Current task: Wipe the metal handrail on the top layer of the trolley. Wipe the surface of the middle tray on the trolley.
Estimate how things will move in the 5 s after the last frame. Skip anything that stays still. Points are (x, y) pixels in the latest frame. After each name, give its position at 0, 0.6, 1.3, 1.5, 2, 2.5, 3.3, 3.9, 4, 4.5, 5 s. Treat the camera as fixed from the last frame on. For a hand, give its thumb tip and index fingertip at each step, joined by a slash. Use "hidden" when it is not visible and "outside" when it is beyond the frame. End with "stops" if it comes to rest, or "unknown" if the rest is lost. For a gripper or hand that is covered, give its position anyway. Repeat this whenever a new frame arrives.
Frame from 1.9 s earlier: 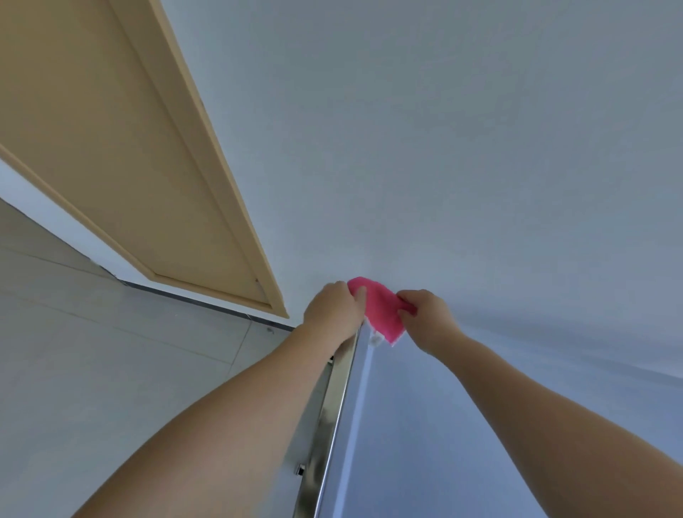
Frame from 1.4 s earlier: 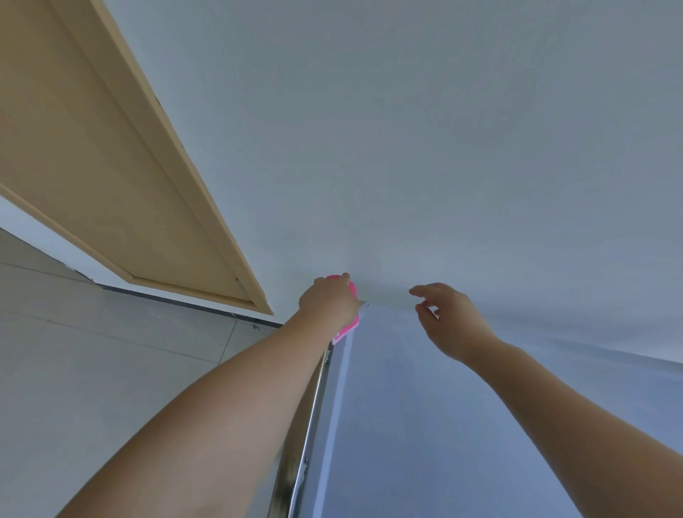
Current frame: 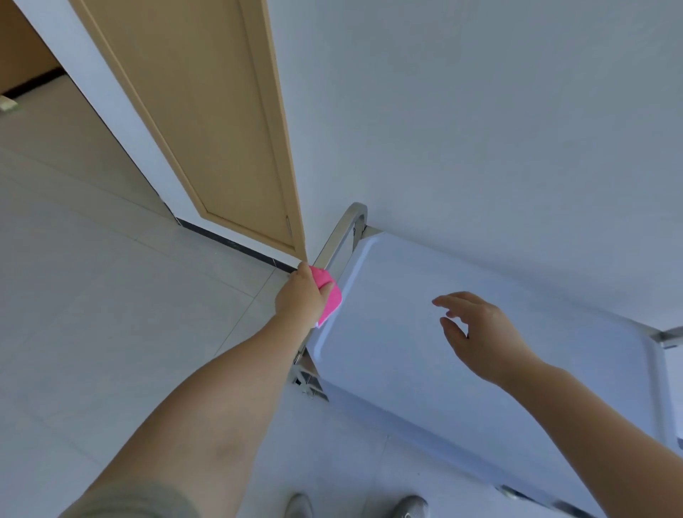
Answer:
pink cleaning cloth: (326, 295) (303, 339) (288, 418) (340, 480) outside outside (508, 496) (522, 494) (522, 487) (517, 493) (543, 470)
left hand: (331, 280)/(305, 269) (299, 346)/(286, 324) (285, 419)/(279, 397) (345, 491)/(336, 457) outside outside (487, 478)/(496, 457) (506, 471)/(510, 461) (504, 464)/(509, 449) (466, 448)/(465, 436) (467, 446)/(465, 440)
right hand: (446, 319)/(432, 301) (408, 395)/(396, 378) (339, 456)/(333, 408) (356, 503)/(353, 442) outside outside (541, 514)/(532, 503) (559, 510)/(558, 498) (567, 505)/(563, 487) (499, 488)/(496, 461) (532, 458)/(528, 440)

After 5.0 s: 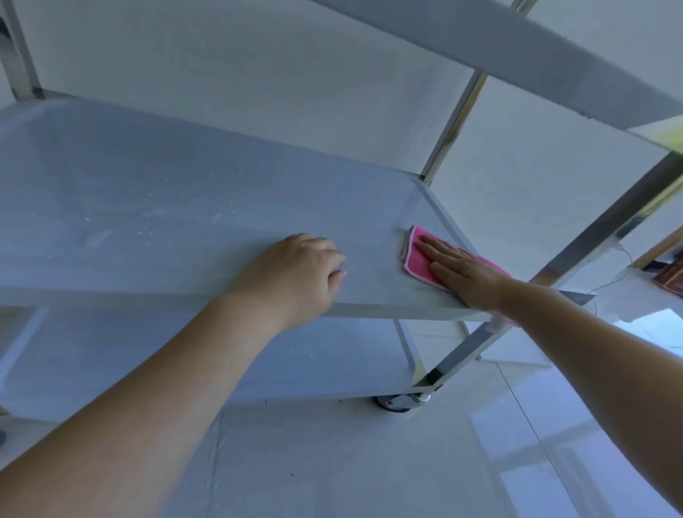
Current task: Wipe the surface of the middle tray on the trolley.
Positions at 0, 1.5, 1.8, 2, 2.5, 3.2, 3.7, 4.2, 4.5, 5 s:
pink cleaning cloth: (454, 271) (402, 280) (404, 250) (415, 224) (400, 189) (366, 230) (363, 283) (374, 266) (392, 218) (367, 183)
left hand: (341, 268)/(334, 271) (307, 258)/(298, 252) (310, 264)/(312, 267) (311, 263)/(311, 267) (309, 261)/(312, 266) (297, 260)/(298, 257) (281, 245)/(283, 244) (267, 247)/(263, 255) (265, 247)/(266, 253) (269, 246)/(273, 250)
right hand: (433, 267)/(419, 242) (390, 277)/(366, 249) (389, 246)/(372, 222) (402, 214)/(390, 196) (384, 179)/(384, 171) (353, 222)/(337, 201) (351, 277)/(326, 246) (360, 257)/(335, 235) (382, 210)/(369, 192) (357, 187)/(356, 174)

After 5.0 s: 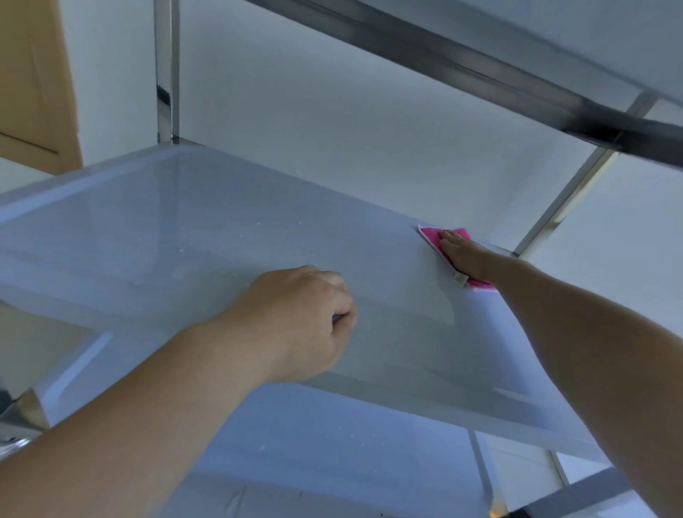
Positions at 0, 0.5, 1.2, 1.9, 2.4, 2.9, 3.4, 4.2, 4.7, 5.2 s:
pink cleaning cloth: (456, 255) (408, 267) (415, 352) (408, 265) (387, 230) (342, 270) (340, 338) (335, 270) (325, 209) (278, 242)
left hand: (350, 312)/(351, 315) (350, 293)/(332, 314) (271, 255)/(269, 254) (240, 266)/(252, 232) (228, 265)/(242, 243) (225, 263)/(233, 240) (227, 249)/(235, 228) (149, 234)/(157, 206) (143, 231)/(157, 204) (134, 228)/(148, 199)
right hand: (444, 258)/(443, 245) (398, 256)/(383, 236) (395, 344)/(362, 307) (393, 252)/(384, 233) (362, 222)/(361, 209) (326, 259)/(308, 233) (309, 329)/(278, 294) (316, 258)/(297, 233) (298, 202)/(295, 186) (261, 229)/(242, 209)

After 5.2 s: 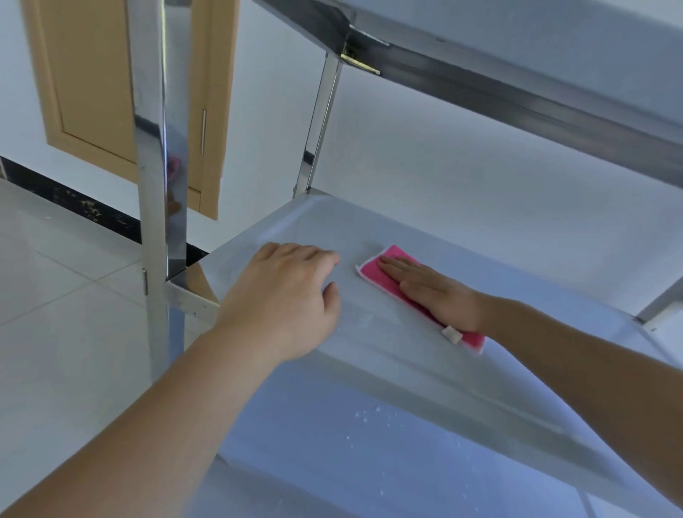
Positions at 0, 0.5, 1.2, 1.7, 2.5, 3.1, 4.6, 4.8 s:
pink cleaning cloth: (417, 295) (418, 360) (410, 314) (401, 241) (352, 295) (360, 339) (309, 223) (305, 237)
left hand: (330, 281)/(333, 255) (326, 269)/(329, 261) (285, 267)/(292, 254) (255, 269)/(268, 269) (250, 267)/(257, 263) (249, 271)/(269, 245) (247, 274)/(270, 254) (246, 284)/(267, 271)
right hand: (403, 281)/(384, 260) (388, 348)/(362, 311) (383, 299)/(360, 273) (377, 240)/(372, 223) (331, 284)/(311, 255) (328, 321)/(296, 291) (290, 215)/(280, 203) (286, 227)/(272, 208)

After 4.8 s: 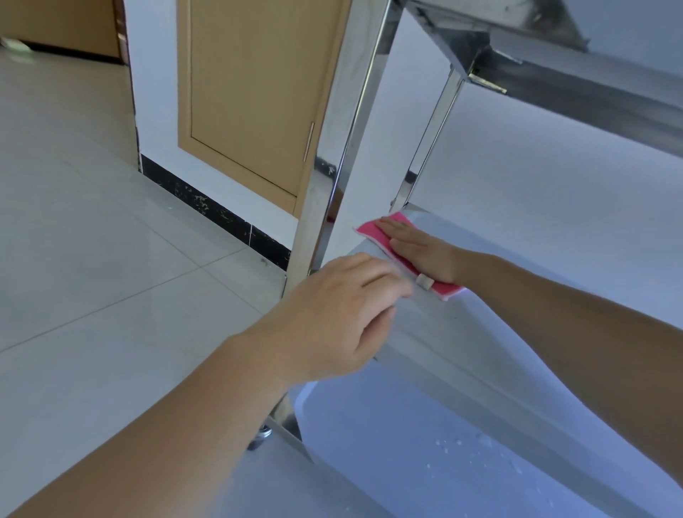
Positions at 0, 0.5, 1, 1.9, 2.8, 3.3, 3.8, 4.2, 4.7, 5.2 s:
pink cleaning cloth: (411, 254) (397, 295) (390, 348) (363, 319) (563, 433) outside outside outside outside outside
left hand: (384, 303)/(400, 292) (303, 342)/(306, 352) (302, 352)/(300, 364) (240, 359)/(238, 372) (444, 506)/(427, 514) outside outside outside outside outside
right hand: (394, 243)/(380, 222) (372, 280)/(350, 251) (358, 345)/(325, 294) (332, 352)/(294, 301) (516, 474)/(472, 418) outside/(610, 499) outside outside outside outside

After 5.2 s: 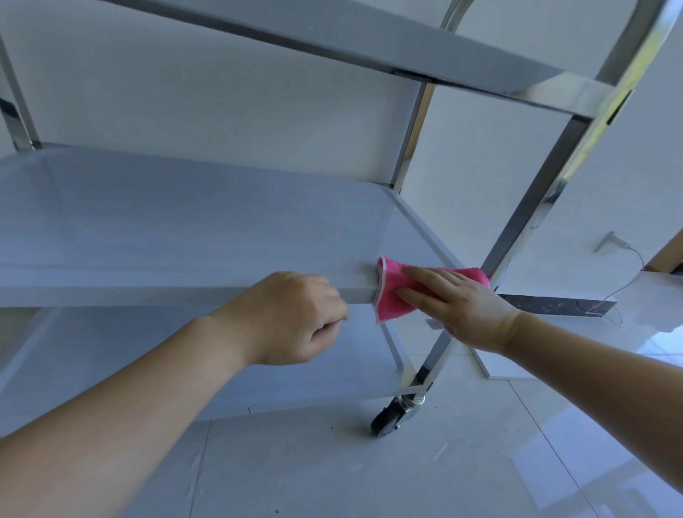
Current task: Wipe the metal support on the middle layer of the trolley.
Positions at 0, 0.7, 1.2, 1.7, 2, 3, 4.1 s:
pink cleaning cloth: (429, 288) (490, 287) (603, 194) (571, 156) (491, 284) (487, 264) outside
left hand: (335, 317)/(323, 326) (496, 262)/(477, 264) (452, 266)/(470, 242) (413, 276)/(438, 254) (400, 285)/(428, 267) (374, 275)/(392, 271) outside
right hand: (433, 310)/(400, 283) (500, 269)/(492, 260) (595, 203)/(607, 168) (554, 189)/(562, 141) (492, 311)/(482, 271) (492, 289)/(478, 274) outside

